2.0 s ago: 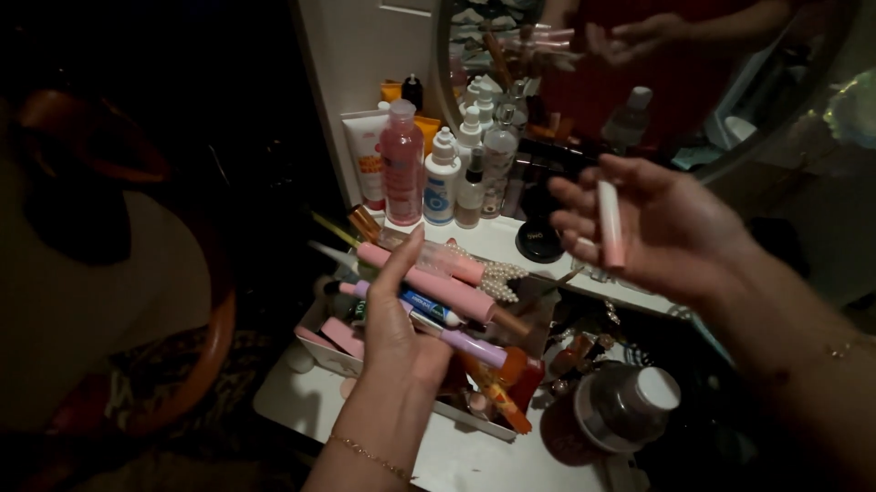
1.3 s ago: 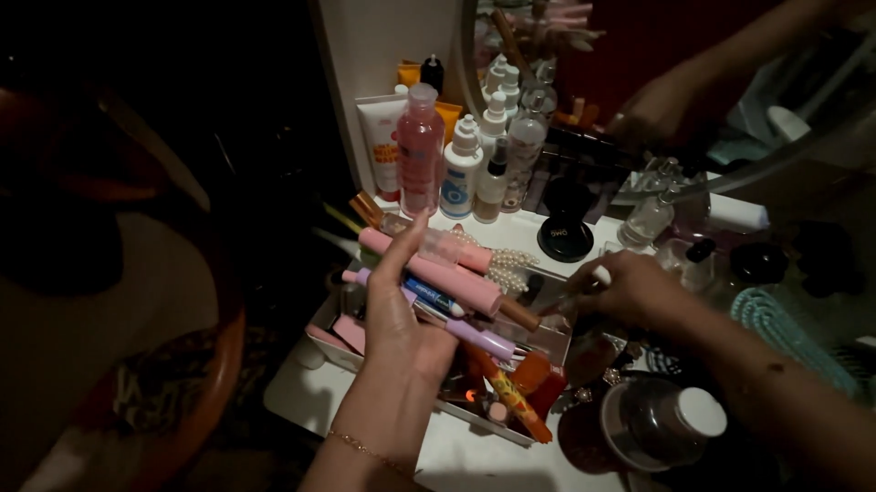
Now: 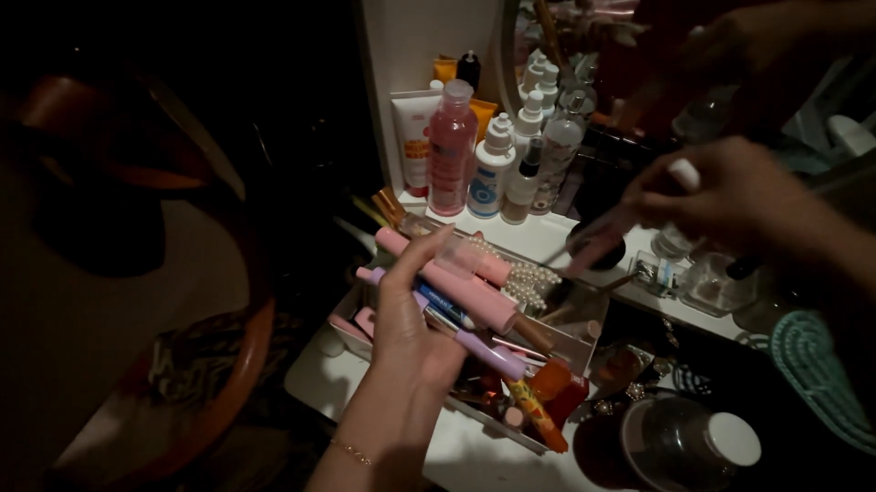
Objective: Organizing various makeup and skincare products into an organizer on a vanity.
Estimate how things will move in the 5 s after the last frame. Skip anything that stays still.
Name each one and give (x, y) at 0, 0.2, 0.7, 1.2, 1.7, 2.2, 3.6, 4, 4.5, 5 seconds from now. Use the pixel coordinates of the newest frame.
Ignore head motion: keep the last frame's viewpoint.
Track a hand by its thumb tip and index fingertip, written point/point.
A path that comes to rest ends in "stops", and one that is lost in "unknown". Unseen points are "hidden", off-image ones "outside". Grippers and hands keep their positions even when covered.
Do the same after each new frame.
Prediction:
white and pink lip balm: (683, 175) (690, 201) (655, 234) (670, 239) (571, 180) (501, 227) hidden hidden hidden hidden
pink lip gloss with clear cap: (602, 238) (612, 265) (628, 292) (630, 290) (536, 235) (485, 239) hidden hidden hidden hidden
right hand: (638, 208)/(636, 201) (657, 230)/(653, 222) (627, 265)/(633, 256) (641, 271)/(647, 268) (543, 214)/(547, 202) (487, 239)/(489, 230) (502, 263)/(489, 244) (516, 285)/(491, 266) (526, 297)/(521, 292) (507, 259)/(496, 244)

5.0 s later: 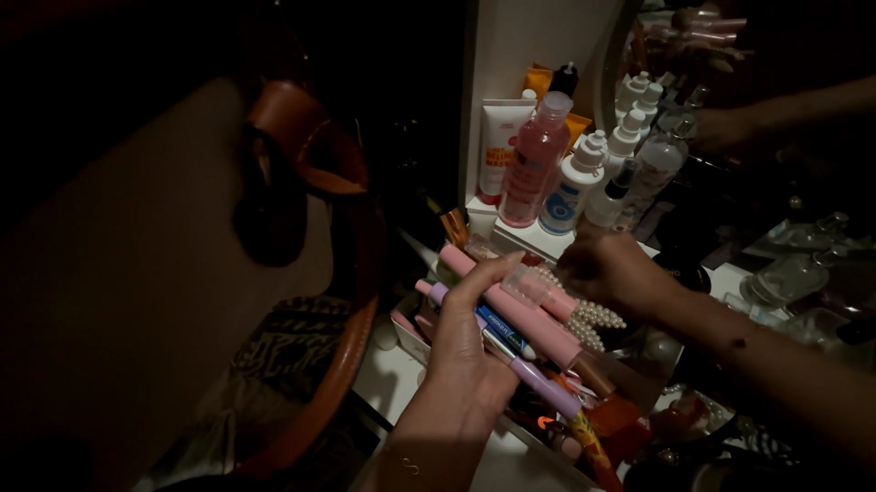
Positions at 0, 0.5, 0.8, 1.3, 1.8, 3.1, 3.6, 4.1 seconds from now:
small dark lipstick: hidden hidden hidden hidden (627, 328) (613, 263) (578, 277) (578, 286)
right hand: (572, 285)/(562, 267) (575, 280)/(568, 252) (649, 243)/(645, 236) (644, 326)/(635, 301) (631, 330)/(619, 308) (613, 269)/(621, 254) (576, 289)/(580, 271) (596, 305)/(584, 290)

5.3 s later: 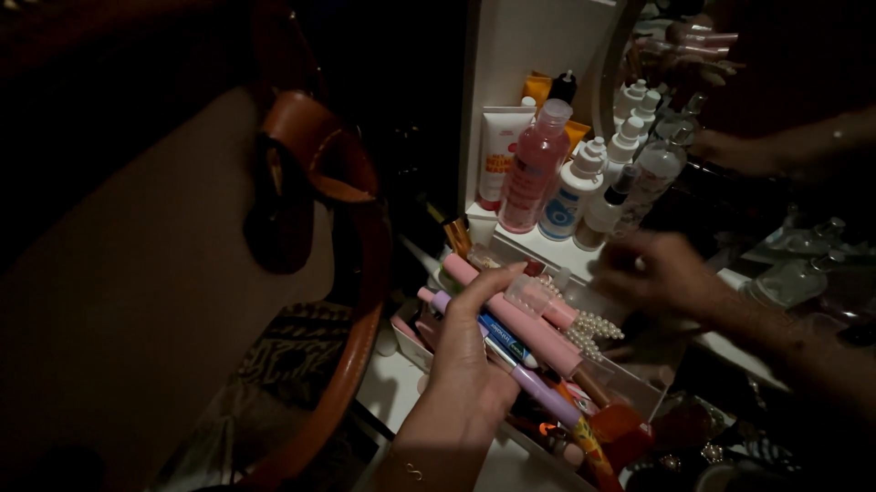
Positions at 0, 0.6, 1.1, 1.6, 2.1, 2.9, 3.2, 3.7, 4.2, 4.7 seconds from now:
bunch of makeup pens and brushes: (500, 350) (499, 345) (499, 346) (498, 347) (497, 350) (500, 353) (501, 349) (502, 347) (528, 354) (544, 378)
slim dark cosmetic tube: hidden (621, 333) (606, 283) (588, 295) hidden hidden hidden hidden hidden hidden
small orange cosmetic bottle: (616, 425) (616, 425) (616, 425) (616, 425) (616, 425) (584, 276) (570, 280) hidden hidden hidden
small clear plastic container: (527, 295) (527, 291) (527, 291) (527, 291) (526, 294) (528, 296) (528, 293) (530, 292) (561, 293) (595, 324)
short lip gloss with peach cap: (558, 313) (559, 309) (558, 309) (560, 309) (557, 313) (559, 316) (560, 312) (561, 311) (590, 315) (579, 327)
lip gloss with gold cap: (460, 241) (459, 236) (460, 236) (459, 235) (458, 238) (461, 242) (461, 239) (462, 237) (485, 234) (500, 247)
long pink mascara tube: (512, 314) (511, 310) (511, 311) (511, 310) (508, 314) (510, 317) (512, 314) (514, 311) (541, 316) (561, 339)
blue Vaseline lip balm tube: (506, 340) (505, 336) (505, 337) (505, 338) (502, 339) (505, 342) (506, 341) (508, 337) (534, 344) (555, 370)
left hand: (511, 266)/(518, 270) (507, 261)/(520, 268) (510, 262)/(518, 271) (510, 262)/(519, 269) (509, 265)/(516, 270) (509, 268)/(514, 275) (511, 265)/(517, 270) (514, 264)/(521, 271) (540, 265)/(551, 272) (565, 285)/(572, 287)
right hand: (601, 276)/(595, 259) (633, 342)/(627, 319) (627, 273)/(622, 248) (596, 311)/(587, 283) (627, 353)/(602, 330) (604, 263)/(591, 241) (568, 281)/(560, 271) (567, 259)/(568, 237) (635, 272)/(615, 267) (607, 350)/(603, 311)

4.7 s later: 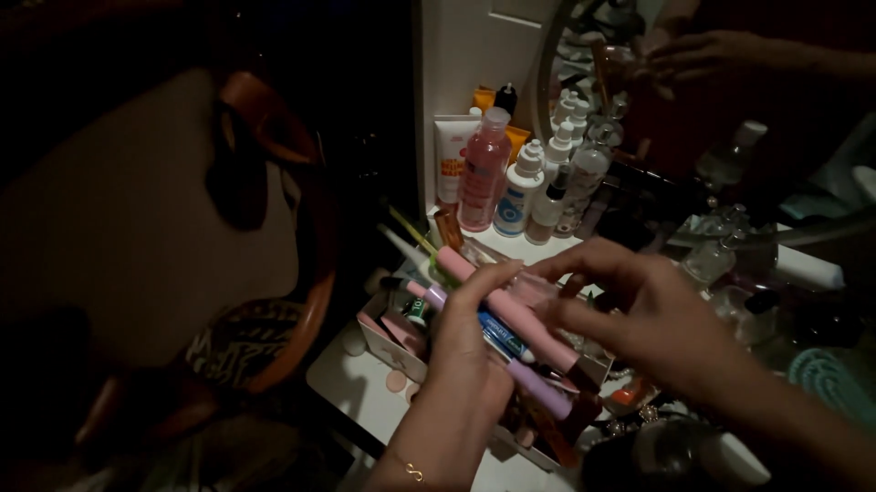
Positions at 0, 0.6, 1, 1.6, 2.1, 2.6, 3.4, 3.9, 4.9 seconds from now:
bunch of makeup pens and brushes: (494, 344) (473, 355) (478, 354) (481, 356) (480, 350) (471, 345) (470, 345) (488, 358) (482, 383)
small clear plastic container: (535, 292) (588, 343) hidden hidden hidden hidden hidden hidden hidden
short lip gloss with peach cap: (523, 298) (512, 311) (520, 306) (520, 306) (529, 286) (541, 282) hidden hidden hidden
lip gloss with gold cap: (450, 231) (423, 249) (430, 245) (435, 246) (432, 245) (422, 245) (424, 244) (459, 248) (560, 262)
long pink mascara tube: (508, 309) (482, 322) (489, 320) (494, 320) (490, 315) (482, 312) (483, 311) (504, 324) (500, 346)
blue Vaseline lip balm tube: (504, 336) (480, 350) (487, 348) (492, 348) (490, 343) (481, 339) (481, 337) (496, 349) (487, 369)
left hand: (506, 259)/(515, 264) (483, 277)/(483, 283) (490, 274)/(487, 279) (493, 274)/(496, 277) (486, 270)/(488, 276) (476, 268)/(470, 272) (478, 268)/(477, 271) (504, 277)/(504, 282) (511, 306)/(497, 283)
right hand: (543, 310)/(543, 282) (595, 352)/(589, 339) (557, 407)/(565, 389) (544, 322)/(541, 305) (555, 298)/(551, 291) (541, 284)/(542, 272) (532, 295)/(515, 285) (537, 241)/(527, 237) (573, 231)/(571, 215)

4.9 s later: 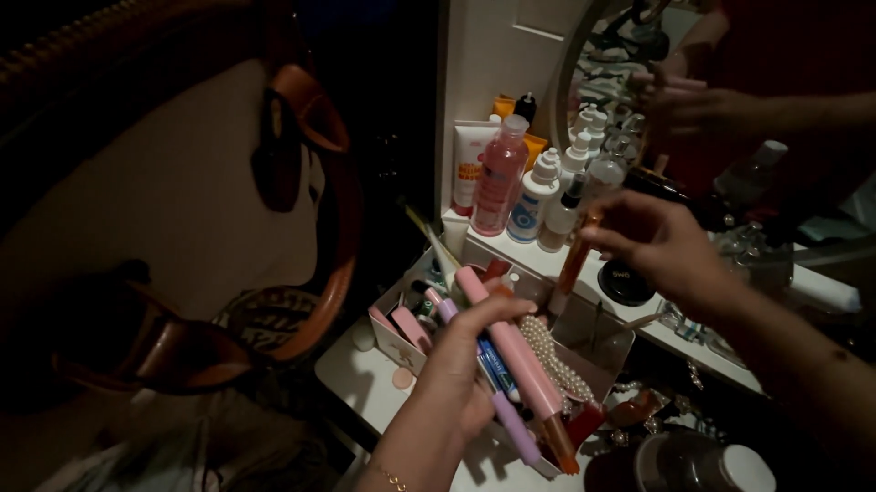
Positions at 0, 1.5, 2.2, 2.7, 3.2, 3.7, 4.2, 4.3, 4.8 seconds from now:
bunch of makeup pens and brushes: (490, 376) (490, 336) (496, 320) (502, 344) (488, 332) (483, 326) (478, 323) (478, 322) (487, 323)
lip gloss with gold cap: (572, 267) (562, 295) hidden hidden hidden hidden hidden hidden hidden
long pink mascara tube: (509, 342) (506, 301) (506, 285) (520, 297) (571, 220) (565, 269) hidden hidden hidden
peach pink lip tint tube: hidden hidden hidden hidden (516, 294) (505, 289) (500, 286) (500, 286) (515, 289)
blue Vaseline lip balm tube: (495, 364) (497, 323) (505, 314) (514, 334) (499, 315) (489, 308) (483, 304) (483, 303) (499, 308)
left hand: (522, 303)/(510, 283) (505, 259)/(505, 269) (507, 245)/(517, 256) (500, 247)/(516, 273) (460, 235)/(500, 256) (461, 236)/(494, 250) (457, 235)/(475, 253) (456, 234)/(474, 252) (472, 234)/(500, 252)
right hand: (586, 237)/(585, 222) (559, 314)/(550, 292) (543, 325)/(557, 317) (566, 320)/(564, 326) (635, 234)/(606, 251) (563, 304)/(559, 286) (556, 325)/(544, 299) (554, 325)/(546, 299) (544, 266)/(542, 269)

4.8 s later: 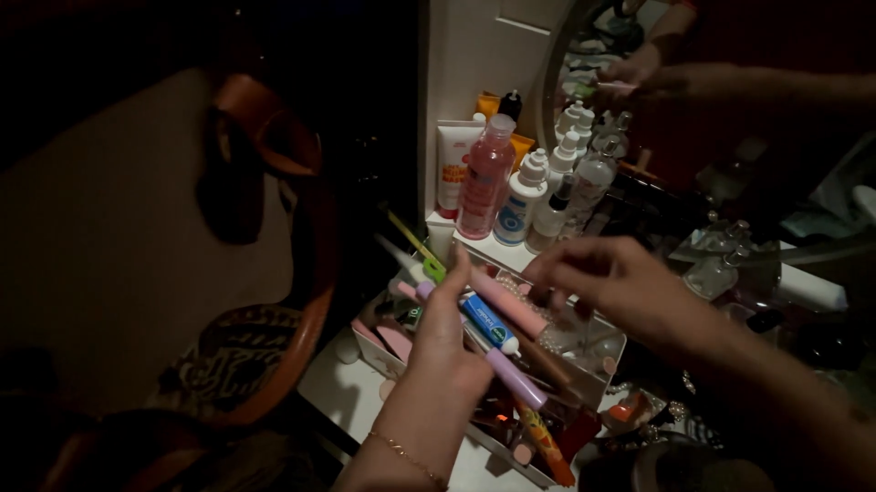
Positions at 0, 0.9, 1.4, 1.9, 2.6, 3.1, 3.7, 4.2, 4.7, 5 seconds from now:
bunch of makeup pens and brushes: (476, 339) (479, 340) (486, 359) (486, 360) (487, 335) (484, 348) (483, 359) (486, 362) (514, 365) (519, 382)
peach pink lip tint tube: (505, 302) (561, 250) (551, 291) hidden hidden hidden hidden hidden hidden hidden
blue Vaseline lip balm tube: (489, 323) (495, 323) (499, 356) (503, 349) (515, 320) (573, 271) hidden hidden hidden hidden
left hand: (458, 246)/(488, 261) (465, 252)/(488, 263) (488, 277)/(486, 283) (496, 276)/(492, 275) (473, 248)/(496, 265) (480, 278)/(479, 286) (479, 285)/(469, 288) (486, 284)/(479, 289) (547, 308)/(530, 307) (567, 341)/(531, 325)
right hand: (535, 277)/(532, 279) (596, 253)/(580, 255) (546, 303)/(553, 295) (543, 279)/(562, 271) (535, 360)/(541, 325) (603, 284)/(602, 274) (529, 319)/(520, 308) (536, 320)/(520, 315) (502, 212)/(494, 193) (481, 237)/(485, 178)

